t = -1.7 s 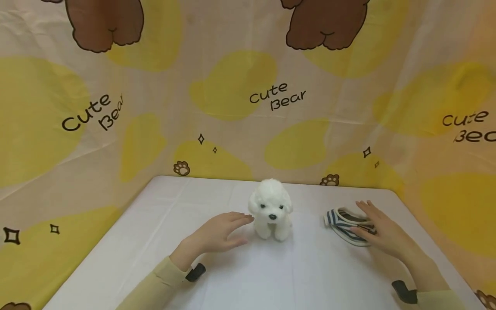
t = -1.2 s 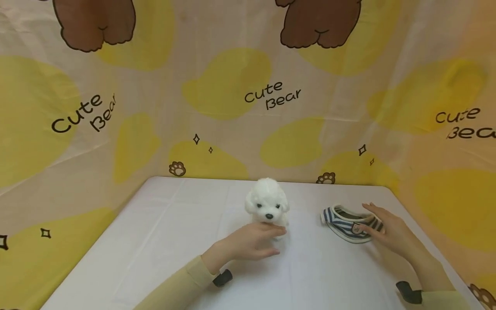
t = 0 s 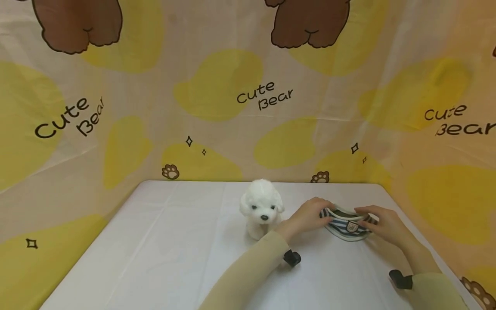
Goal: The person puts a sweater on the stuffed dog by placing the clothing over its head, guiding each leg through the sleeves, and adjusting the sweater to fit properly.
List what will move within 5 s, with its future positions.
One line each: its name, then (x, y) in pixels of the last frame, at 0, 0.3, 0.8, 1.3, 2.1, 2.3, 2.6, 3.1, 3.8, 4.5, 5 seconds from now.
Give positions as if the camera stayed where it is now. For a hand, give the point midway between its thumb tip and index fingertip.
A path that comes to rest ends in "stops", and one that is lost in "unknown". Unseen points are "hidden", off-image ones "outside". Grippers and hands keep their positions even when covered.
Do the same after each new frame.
blue and white striped sweater: (348, 225) (348, 224) (347, 225) (344, 228) (349, 214) (344, 207) (327, 194) (296, 179) (261, 181) (257, 194) (257, 189)
left hand: (331, 215) (331, 215) (326, 221) (323, 213) (325, 197) (320, 189) (304, 176) (274, 162) (242, 164) (240, 181) (237, 176)
right hand: (356, 219) (357, 221) (355, 225) (359, 223) (364, 204) (359, 197) (343, 183) (312, 168) (279, 171) (273, 187) (273, 177)

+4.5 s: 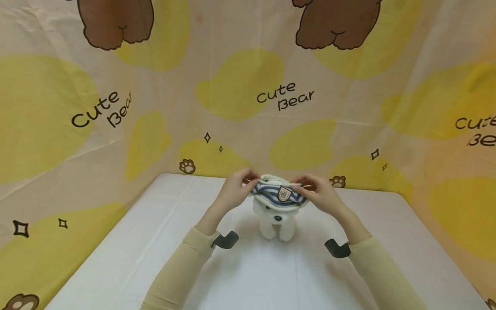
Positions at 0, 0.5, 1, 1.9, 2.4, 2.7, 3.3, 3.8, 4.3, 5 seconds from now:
blue and white striped sweater: (277, 194) (278, 189) (277, 193) (277, 192) (277, 191) (278, 191) (279, 193) (278, 196) (278, 203) (279, 208)
left hand: (257, 180) (255, 175) (254, 179) (244, 191) (251, 200) (254, 199) (254, 202) (258, 207) (257, 211) (260, 217)
right hand: (290, 187) (291, 178) (288, 182) (309, 199) (291, 211) (290, 208) (294, 211) (295, 216) (296, 219) (297, 220)

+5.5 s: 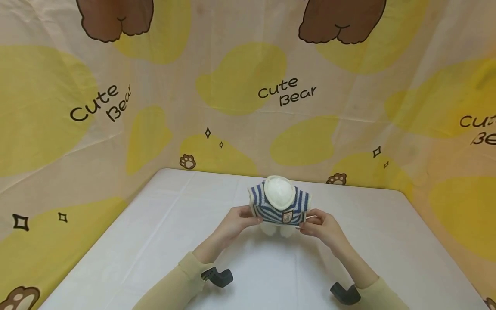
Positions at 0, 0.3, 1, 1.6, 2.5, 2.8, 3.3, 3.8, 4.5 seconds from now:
left hand: (259, 216) (244, 188) (266, 190) (265, 192) (264, 196) (262, 197) (273, 191) (278, 196) (277, 196)
right hand: (299, 220) (311, 196) (280, 190) (283, 194) (287, 200) (288, 200) (288, 198) (287, 198) (295, 203)

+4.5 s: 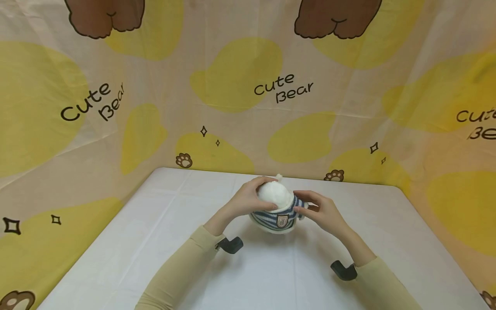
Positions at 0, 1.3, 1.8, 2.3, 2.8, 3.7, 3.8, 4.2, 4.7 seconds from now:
right hand: (292, 201) (286, 221) (283, 223) (285, 224) (284, 225) (281, 218) (280, 218) (279, 221) (281, 224)

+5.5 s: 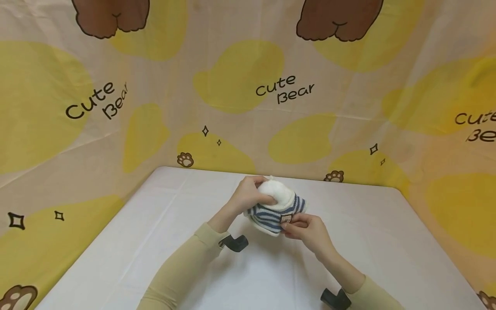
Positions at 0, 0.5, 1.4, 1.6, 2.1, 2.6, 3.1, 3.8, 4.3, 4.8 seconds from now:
left hand: (271, 194) (269, 195) (273, 197) (273, 194) (270, 194) (272, 195) (277, 190) (262, 192) (256, 201) (251, 205)
right hand: (281, 226) (279, 235) (303, 208) (296, 207) (298, 213) (296, 223) (295, 190) (279, 188) stops

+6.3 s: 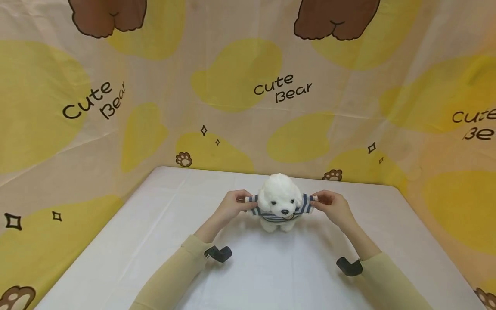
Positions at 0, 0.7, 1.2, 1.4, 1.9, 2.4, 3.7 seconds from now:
blue and white striped sweater: (279, 217) (278, 219) (277, 219) (276, 221) (278, 225) (281, 224) (283, 202)
left hand: (253, 204) (250, 203) (258, 201) (261, 203) (263, 206) (267, 201) (267, 202)
right hand: (307, 202) (303, 207) (292, 205) (287, 206) (289, 208) (291, 206) (297, 198)

